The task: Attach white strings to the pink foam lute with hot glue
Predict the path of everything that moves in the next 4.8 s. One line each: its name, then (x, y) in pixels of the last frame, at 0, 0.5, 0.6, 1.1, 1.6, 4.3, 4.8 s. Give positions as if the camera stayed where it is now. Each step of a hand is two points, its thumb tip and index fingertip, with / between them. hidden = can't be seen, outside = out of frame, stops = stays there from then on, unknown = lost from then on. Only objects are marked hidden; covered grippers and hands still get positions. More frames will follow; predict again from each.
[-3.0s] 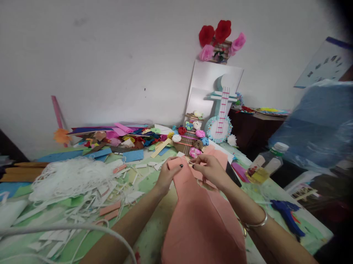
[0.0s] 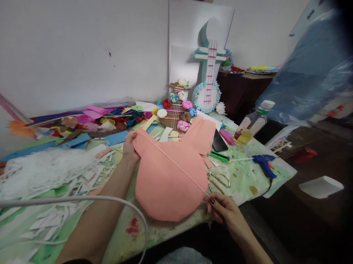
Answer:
pink foam lute: (168, 177) (172, 182) (172, 183) (174, 188) (175, 194) (175, 196) (174, 196)
white string: (174, 164) (176, 167) (176, 168) (179, 175) (181, 180) (180, 183) (177, 176)
left hand: (138, 134)/(143, 131) (141, 134)/(147, 131) (141, 135)/(147, 130) (146, 137)/(155, 134) (150, 138)/(157, 135) (146, 149)/(144, 144) (145, 148)/(143, 148)
right hand: (209, 198)/(205, 203) (204, 197)/(203, 206) (204, 198)/(203, 208) (206, 204)/(201, 207) (204, 210)/(203, 220) unknown

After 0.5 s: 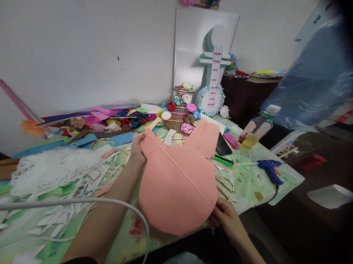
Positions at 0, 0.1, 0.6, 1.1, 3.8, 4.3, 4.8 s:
pink foam lute: (175, 185) (175, 185) (177, 191) (178, 196) (178, 199) stops
white string: (180, 169) (179, 170) (183, 178) (184, 183) (183, 186) (180, 179) (181, 178)
left hand: (145, 136)/(151, 132) (146, 136)/(152, 132) (151, 138)/(159, 136) (154, 140)/(161, 137) (150, 150)/(148, 146) (149, 150)/(147, 149) (150, 148)/(147, 149)
right hand: (208, 201)/(206, 210) (208, 202)/(207, 212) (210, 209)/(204, 211) (208, 214)/(206, 225) unknown

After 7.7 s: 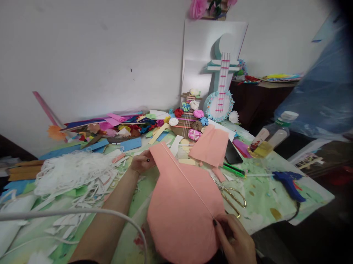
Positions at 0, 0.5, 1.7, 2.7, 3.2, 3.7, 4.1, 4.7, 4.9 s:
pink foam lute: (184, 207) (185, 206) (158, 157) (156, 174) (154, 173) stops
white string: (189, 183) (190, 182) (188, 163) (188, 196) (187, 195) (186, 194) stops
blue hot glue gun: (288, 182) (288, 182) (288, 182) (289, 178) (282, 188) (269, 204) (214, 215) (208, 218) (207, 220)
left hand: (152, 155)/(155, 152) (165, 145)/(164, 144) (183, 182)/(188, 178) (184, 209)/(182, 211) (169, 218)/(180, 217) unknown
right hand: (216, 222)/(214, 221) (218, 226)/(217, 222) (263, 190)/(262, 184) (281, 184)/(298, 191) unknown

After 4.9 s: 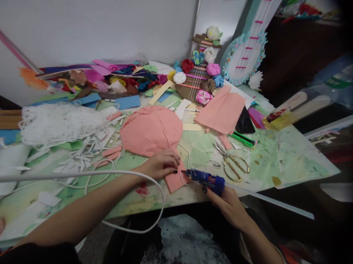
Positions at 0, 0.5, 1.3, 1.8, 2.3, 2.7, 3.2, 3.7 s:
blue hot glue gun: (209, 181) (209, 183) (209, 186) (211, 191) (215, 196) (216, 198) (210, 191) (216, 199)
right hand: (206, 189)/(201, 187) (206, 189)/(202, 189) (207, 193)/(205, 195) (209, 198)/(207, 199) (212, 203)/(209, 205) (213, 206)/(209, 205) (208, 198)/(204, 198) (213, 207)/(209, 206)

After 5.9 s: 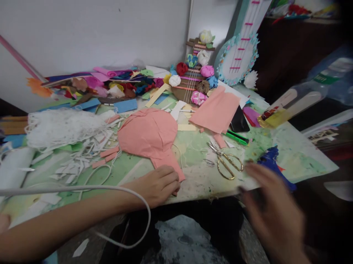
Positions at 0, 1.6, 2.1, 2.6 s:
white string: (180, 155) (186, 195) (183, 191) (183, 189)
left hand: (176, 189)/(175, 190) (169, 154)/(170, 155) (174, 163)/(175, 162) (173, 163)/(177, 162)
right hand: (242, 188)/(242, 168) (201, 228)/(198, 241) (197, 230)/(188, 217) (193, 209)/(190, 214)

